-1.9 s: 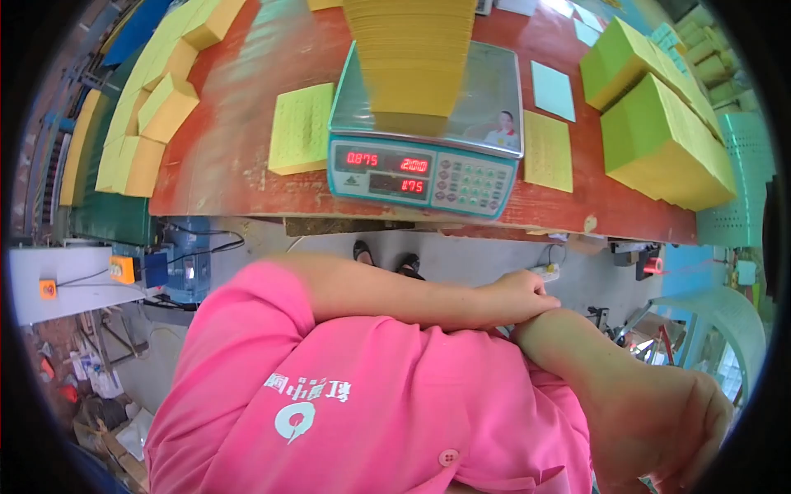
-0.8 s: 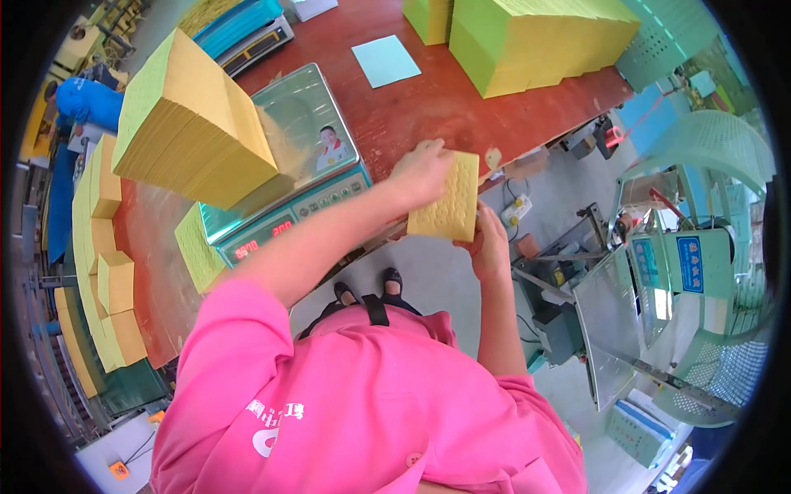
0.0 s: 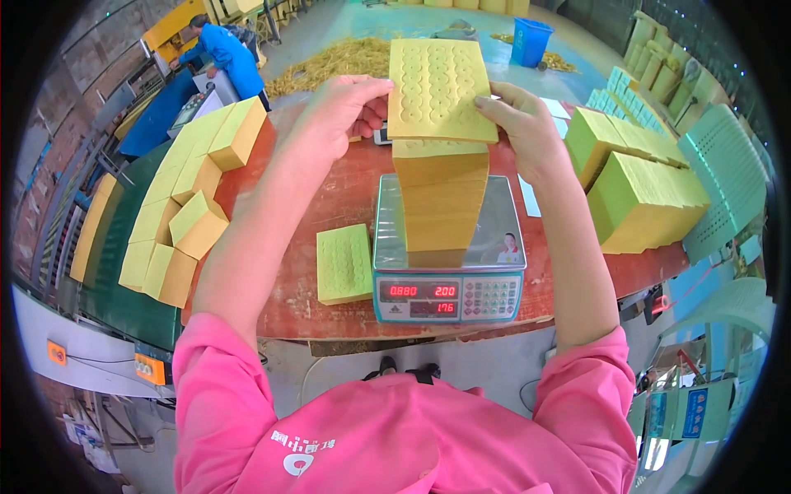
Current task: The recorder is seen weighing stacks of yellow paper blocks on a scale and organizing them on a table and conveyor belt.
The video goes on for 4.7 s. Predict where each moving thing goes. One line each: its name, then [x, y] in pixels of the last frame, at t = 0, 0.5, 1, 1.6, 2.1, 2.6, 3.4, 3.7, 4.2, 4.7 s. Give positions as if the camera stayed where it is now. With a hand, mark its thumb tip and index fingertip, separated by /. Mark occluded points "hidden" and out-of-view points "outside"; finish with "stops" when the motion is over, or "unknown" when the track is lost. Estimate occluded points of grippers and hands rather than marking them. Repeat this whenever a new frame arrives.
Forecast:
thin bundle of yellow paper sheets: [440, 89] [441, 112] [438, 119] [439, 123] hidden hidden [441, 121] [438, 114] [540, 213] [544, 285]
left hand: [394, 85]/[391, 102] [399, 113]/[395, 125] [398, 118]/[398, 132] [379, 128]/[378, 146] [289, 297]/[297, 309] [315, 288]/[324, 300] [427, 158]/[429, 136] [425, 149]/[425, 143] [534, 275]/[541, 267] [475, 347]/[475, 341]
right hand: [482, 102]/[474, 96] [476, 117]/[482, 105] [473, 125]/[480, 113] [499, 128]/[499, 122] [548, 258]/[539, 250] [560, 265]/[552, 257] [508, 214]/[496, 209] [514, 223]/[505, 217] [597, 247]/[553, 229] [556, 291]/[554, 278]

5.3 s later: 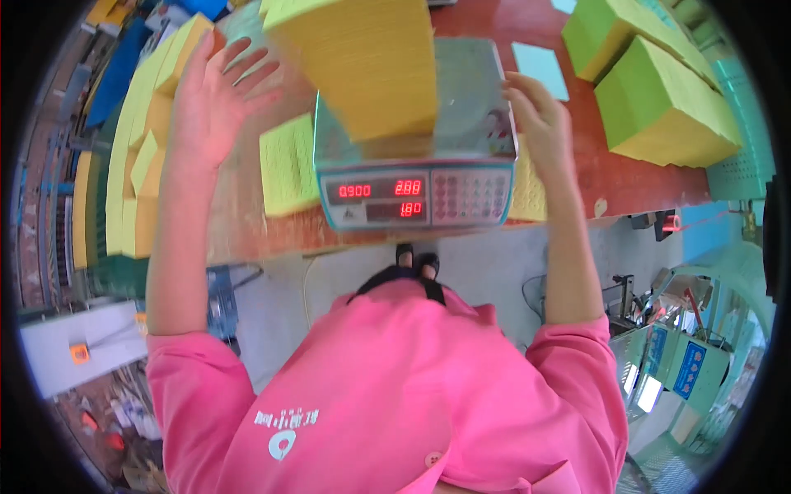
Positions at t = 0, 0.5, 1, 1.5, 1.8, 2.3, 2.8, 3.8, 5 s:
tall yellow paper stack: [365, 64] [374, 56] [450, 85] [556, 39] [564, 10] [545, 2] [566, 11] [575, 8] [564, 1]
row of tall yellow paper stacks: [618, 27] [618, 27] [618, 27] [618, 27] [618, 27] [618, 27] [618, 27] [618, 27] [626, 62]
left hand: [212, 39]/[257, 40] [310, 4]/[339, 19] [408, 10]/[429, 43] outside outside outside outside outside [557, 76]/[533, 56]
right hand: [511, 93]/[506, 79] [438, 45]/[421, 51] [496, 191]/[478, 188] [582, 125]/[562, 118] [579, 69]/[560, 62] [564, 60]/[547, 57] [574, 82]/[560, 78] [547, 134]/[543, 108] [704, 87]/[698, 92]

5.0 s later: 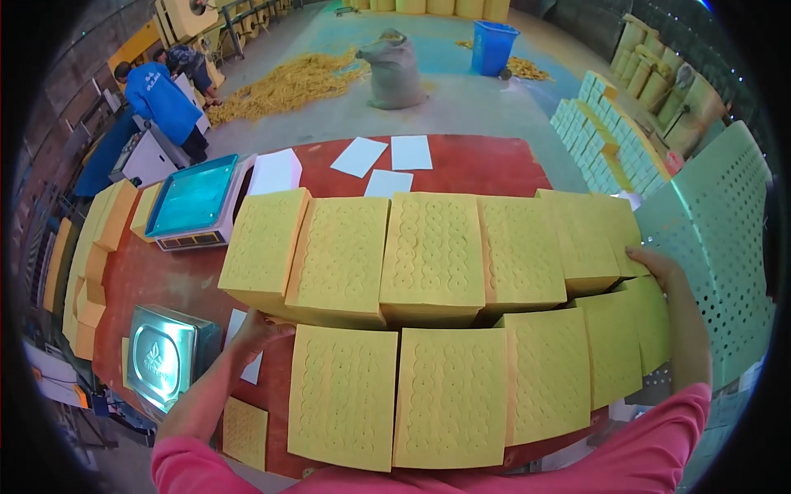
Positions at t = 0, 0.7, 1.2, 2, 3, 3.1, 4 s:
tall yellow paper stack: [263, 253] [266, 226] [269, 182] [288, 185] [291, 159] [292, 160] [300, 175]
row of tall yellow paper stacks: [482, 253] [482, 240] [458, 184] [448, 182] [461, 172] [462, 173] [472, 202]
left hand: [296, 332]/[289, 300] [289, 298]/[276, 271] [286, 246]/[279, 224] [308, 231]/[299, 212] [306, 206]/[296, 187] [308, 205]/[295, 187] [243, 355]/[292, 355]
right hand: [628, 248]/[619, 255] [614, 228]/[607, 238] [579, 161]/[576, 175] [603, 166]/[591, 179] [577, 144]/[572, 160] [579, 144]/[574, 161] [670, 304]/[652, 299]

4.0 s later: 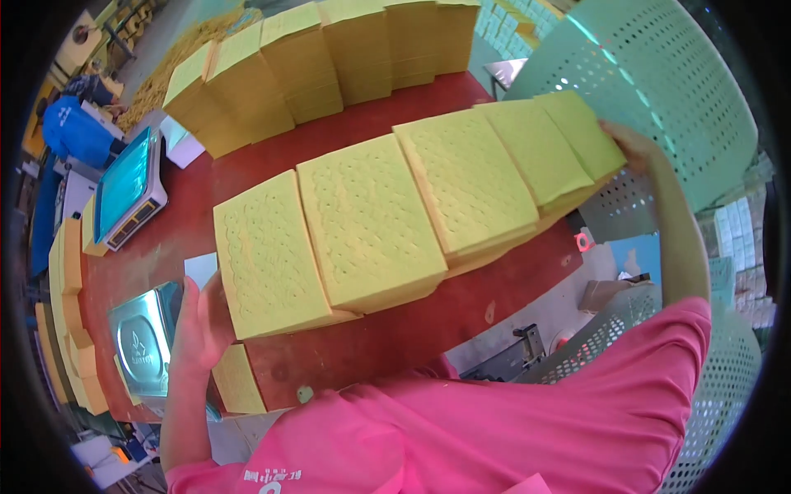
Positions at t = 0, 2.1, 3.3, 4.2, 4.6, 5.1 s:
row of tall yellow paper stacks: [445, 204] [331, 112] stops
left hand: [185, 276]/[234, 265] [222, 391]/[235, 360] [129, 451]/[123, 446] [88, 386]/[76, 379] [92, 391]/[78, 381] [94, 391]/[80, 375]
right hand: [599, 119]/[581, 123] [392, 156]/[383, 162] [100, 380]/[102, 367] [91, 334]/[91, 328] [87, 339]/[87, 332] [90, 362]/[85, 350]

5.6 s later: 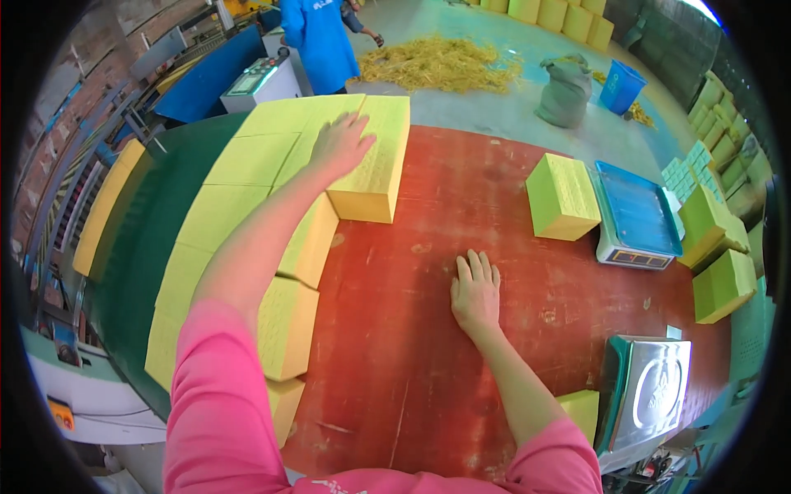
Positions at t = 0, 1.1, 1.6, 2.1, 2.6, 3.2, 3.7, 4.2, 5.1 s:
yellow paper block: [366, 183] [408, 336] [431, 457] [448, 483] outside [678, 379] [670, 389] stops
yellow paper block: [383, 123] [426, 248] [448, 380] [475, 422] [475, 422] [475, 422] [475, 422] [465, 407] outside
left hand: [371, 139]/[364, 117] [459, 235]/[440, 205] [489, 366]/[465, 332] [455, 487]/[430, 463] outside [663, 379]/[662, 361] [616, 400]/[614, 392] [479, 414]/[463, 370] outside/[401, 482]
right hand: [457, 281]/[464, 259] [500, 262]/[501, 249] [518, 421]/[513, 403] [473, 491]/[459, 481] outside [702, 418]/[709, 396] [689, 391]/[691, 369] [667, 453]/[686, 432] outside/[471, 479]

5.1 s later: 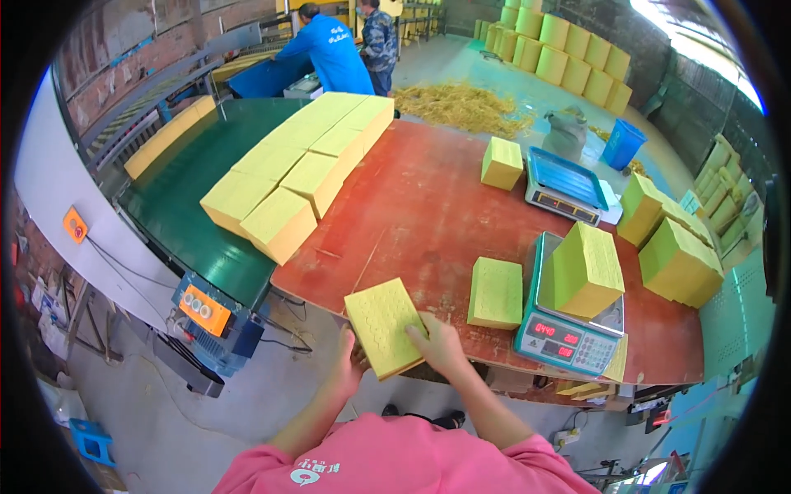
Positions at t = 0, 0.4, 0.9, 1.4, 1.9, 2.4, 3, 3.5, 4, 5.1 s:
thin bundle of yellow paper sheets: [617, 359] [617, 359] [617, 359] [617, 359] [617, 359] [617, 359] [617, 359] [617, 359] [617, 359] [622, 383]
yellow paper block: [586, 269] [586, 269] [586, 269] [586, 269] [586, 269] [572, 298] [584, 294] stops
yellow paper block: [388, 327] [390, 349] [597, 248] [616, 234] [623, 238] [606, 236] [611, 250] stops
left hand: [345, 332]/[359, 324] [376, 355]/[355, 324] [567, 270]/[570, 231] [608, 208]/[592, 217] [610, 215]/[592, 226] [571, 201]/[567, 207] [479, 301]/[484, 298] [494, 325]/[500, 329] [519, 297]/[526, 304] [622, 390]/[627, 370]
right hand: [409, 330]/[416, 318] [416, 355]/[420, 342] [614, 261]/[591, 254] [624, 244]/[611, 245] [621, 249]/[608, 249] [620, 251]/[606, 240] [627, 359]/[616, 350] [621, 365]/[617, 355] [616, 368]/[613, 359] [614, 401]/[613, 393]

